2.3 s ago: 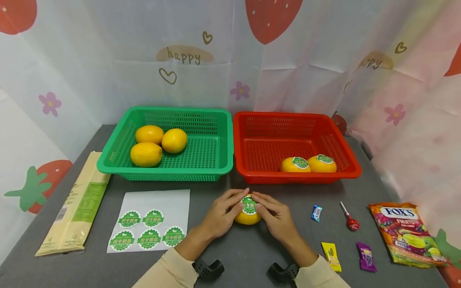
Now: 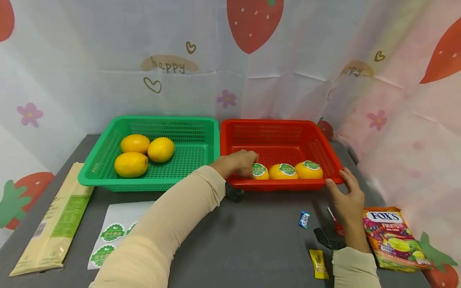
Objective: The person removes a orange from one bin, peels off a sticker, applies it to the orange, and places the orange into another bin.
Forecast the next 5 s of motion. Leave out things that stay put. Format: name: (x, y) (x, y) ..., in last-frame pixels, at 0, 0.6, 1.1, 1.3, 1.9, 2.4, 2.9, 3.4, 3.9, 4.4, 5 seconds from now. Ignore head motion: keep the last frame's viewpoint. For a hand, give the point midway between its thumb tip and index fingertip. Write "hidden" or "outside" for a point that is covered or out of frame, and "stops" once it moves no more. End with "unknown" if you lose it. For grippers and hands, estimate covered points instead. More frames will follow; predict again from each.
orange: (161, 150) (161, 150) (161, 150) (161, 150) (161, 150) (161, 150) (161, 150) (161, 150) (161, 154) (160, 146) (204, 178)
left hand: (253, 170) (254, 151) (155, 146) (116, 152) (106, 163) stops
right hand: (324, 171) (325, 171) (325, 171) (325, 171) (331, 159) (241, 109) (171, 124) (165, 141) (164, 152) (162, 145) (206, 174)

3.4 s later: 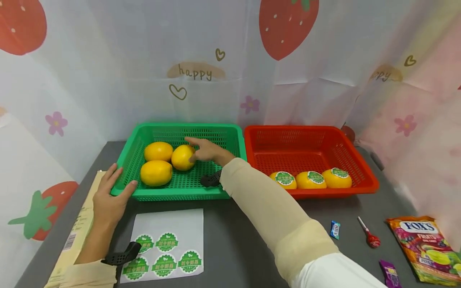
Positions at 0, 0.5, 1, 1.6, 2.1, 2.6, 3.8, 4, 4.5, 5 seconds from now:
orange: (183, 158) (185, 161) (186, 153) (240, 189) (259, 228) (259, 230) stops
round green and white sticker: (166, 242) (166, 242) (166, 242) (166, 242) (166, 242) (166, 242) (168, 234) (169, 230) (243, 228) (262, 228)
left hand: (134, 171) (133, 173) (132, 172) (133, 170) (132, 169) (147, 205) (167, 220) (169, 217) (237, 214) (257, 214)
right hand: (188, 147) (187, 158) (186, 152) (239, 184) (257, 220) stops

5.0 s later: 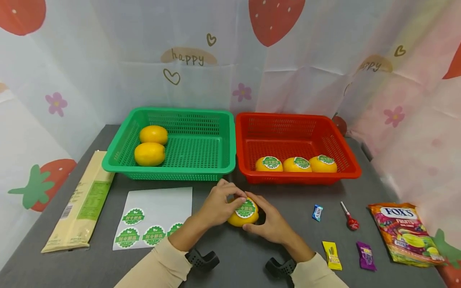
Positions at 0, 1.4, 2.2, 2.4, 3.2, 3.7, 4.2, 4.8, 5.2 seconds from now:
orange: (243, 211) (244, 210) (244, 209) (248, 208) (306, 140) (307, 151) (314, 149) stops
round green and white sticker: (245, 208) (245, 204) (245, 204) (251, 203) (310, 134) (309, 146) (319, 142) stops
left hand: (242, 196) (237, 193) (243, 202) (248, 200) (299, 137) (299, 148) (298, 144) (200, 132) (128, 148)
right hand: (240, 204) (249, 194) (342, 163) stops

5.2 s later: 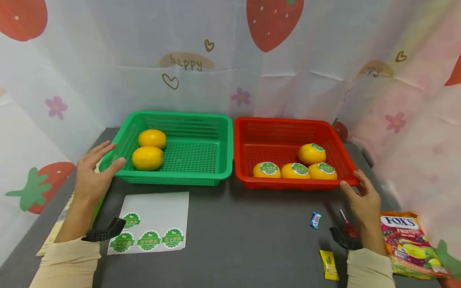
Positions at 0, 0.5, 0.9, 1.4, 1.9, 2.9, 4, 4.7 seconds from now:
orange: (148, 158) (148, 158) (148, 158) (148, 158) (145, 158) (150, 147) (239, 217) (240, 216)
left hand: (125, 152) (124, 159) (125, 159) (124, 160) (124, 160) (124, 160) (114, 161) (139, 208)
right hand: (338, 172) (345, 162) (264, 130) (173, 138) (153, 152) (153, 145) (241, 209) (242, 209)

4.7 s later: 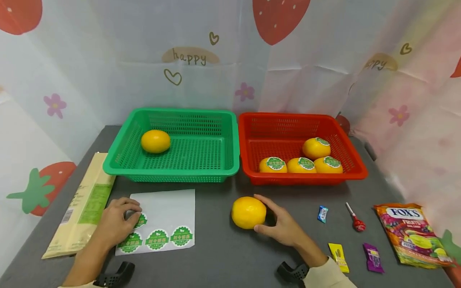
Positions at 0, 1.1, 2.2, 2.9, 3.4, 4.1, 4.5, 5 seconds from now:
orange: (249, 213) (246, 214) (245, 216) (246, 216) (245, 215) (246, 216) (247, 215) (257, 196)
round green and white sticker: (139, 220) (209, 206) (247, 211) (249, 213) (246, 210) (247, 210) (247, 210) (256, 192)
left hand: (145, 207) (209, 189) (247, 203) (245, 203) (241, 200) (239, 202) (246, 207) (254, 190)
right hand: (250, 205) (248, 207) (247, 208) (248, 202) (251, 199) (260, 192) (340, 159) (341, 167)

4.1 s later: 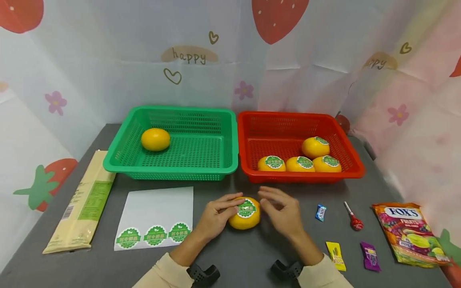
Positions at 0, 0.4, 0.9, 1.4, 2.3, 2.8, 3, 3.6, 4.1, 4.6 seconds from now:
orange: (244, 214) (245, 212) (254, 194) (289, 134) (289, 149) stops
round green and white sticker: (246, 208) (245, 207) (253, 190) (293, 128) (291, 143) stops
left hand: (237, 200) (244, 204) (252, 188) (285, 130) (279, 146) (280, 127) (261, 119) (149, 141) (124, 154) (126, 156)
right hand: (258, 190) (338, 158) (339, 166) (339, 166) (339, 166) (338, 166) (339, 166) (339, 166) (339, 166) (345, 159)

